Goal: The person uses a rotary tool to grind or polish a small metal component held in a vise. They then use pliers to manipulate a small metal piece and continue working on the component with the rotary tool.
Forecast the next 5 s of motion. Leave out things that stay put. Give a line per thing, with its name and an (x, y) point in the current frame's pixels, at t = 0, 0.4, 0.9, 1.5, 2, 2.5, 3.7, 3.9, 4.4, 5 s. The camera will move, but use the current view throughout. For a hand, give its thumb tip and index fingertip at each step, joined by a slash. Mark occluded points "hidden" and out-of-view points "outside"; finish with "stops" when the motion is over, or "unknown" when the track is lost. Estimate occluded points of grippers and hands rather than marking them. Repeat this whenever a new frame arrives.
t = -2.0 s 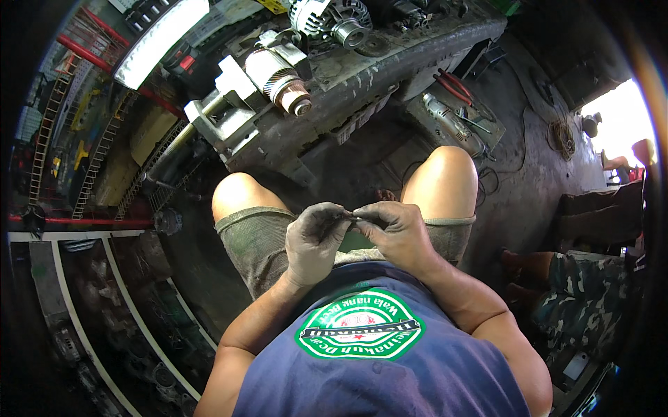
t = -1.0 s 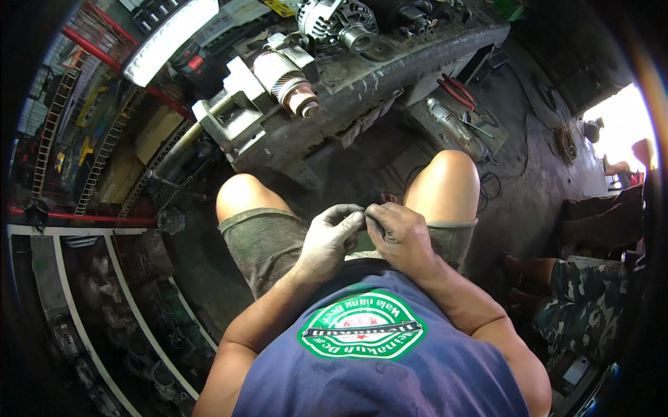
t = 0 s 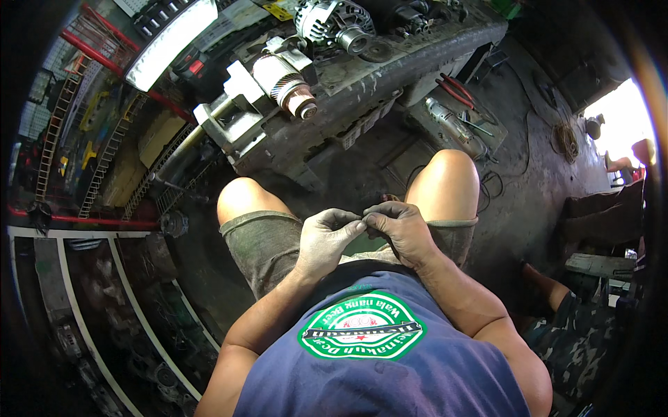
gray corded rotary tool: (452, 124) (452, 124) (452, 124) (450, 125) (456, 178) (428, 223) (420, 227) (417, 229) (416, 225) (415, 223)
small metal rotary bit: (363, 218) (362, 223) (367, 215) (351, 195) (347, 193) (368, 214) (359, 216) (362, 217) (359, 210) (354, 208)
left hand: (361, 224)/(359, 219) (366, 231)/(356, 224) (367, 227)/(365, 212) (349, 198)/(348, 187) (347, 199)/(338, 186) (365, 223)/(360, 207) (365, 228)/(363, 213) (361, 221)/(357, 202) (361, 215)/(360, 204) (356, 214)/(356, 201)
right hand: (368, 217)/(364, 214) (368, 220)/(361, 222) (371, 210)/(361, 214) (455, 143)/(463, 121) (481, 211)/(469, 164) (458, 246)/(444, 203) (448, 251)/(436, 208) (445, 252)/(433, 212) (440, 248)/(429, 208) (439, 247)/(429, 207)

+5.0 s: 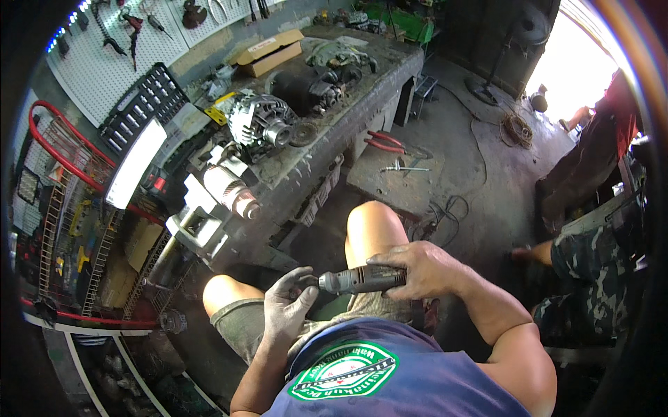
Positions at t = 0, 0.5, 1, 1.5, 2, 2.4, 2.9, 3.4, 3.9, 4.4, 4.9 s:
gray corded rotary tool: (365, 279) (370, 270) (377, 199) (394, 171) (397, 176) stops
slim silver metal wrench tool: (405, 169) (405, 169) (405, 169) (405, 169) (405, 169) (405, 169) (405, 169) (405, 169) (405, 169) (406, 166) (408, 144)
left hand: (314, 286)/(313, 275) (318, 278)/(318, 271) (280, 261)/(272, 243) (176, 242)/(172, 236) (168, 217)/(167, 216) (165, 218)/(168, 219) (168, 216)/(170, 217) (166, 217)/(169, 220) (159, 217)/(159, 219) (159, 229)/(154, 225) (164, 238)/(169, 242)
right hand: (392, 293)/(374, 262) (397, 286)/(378, 252) (398, 224)/(390, 187) (401, 187)/(408, 162) (265, 139)/(257, 132) (199, 165)/(202, 162) (195, 176)/(190, 169) (200, 162)/(196, 158) (387, 112)/(389, 117) (418, 173)/(415, 169) (418, 149)/(418, 140)

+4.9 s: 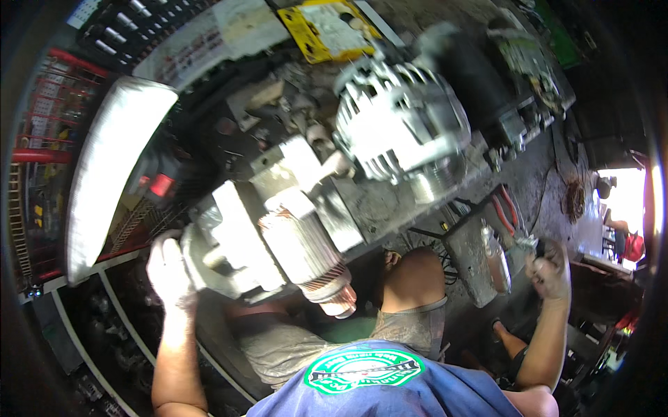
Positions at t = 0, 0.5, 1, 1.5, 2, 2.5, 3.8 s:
slim silver metal wrench tool: (528, 246) (545, 352) hidden hidden hidden hidden hidden
left hand: (171, 243)/(177, 234) (300, 264)/(272, 230) (528, 343)/(523, 310) (454, 359)/(451, 328) (557, 410)/(570, 387) unknown
right hand: (532, 265)/(535, 242) (560, 371)/(538, 363) unknown

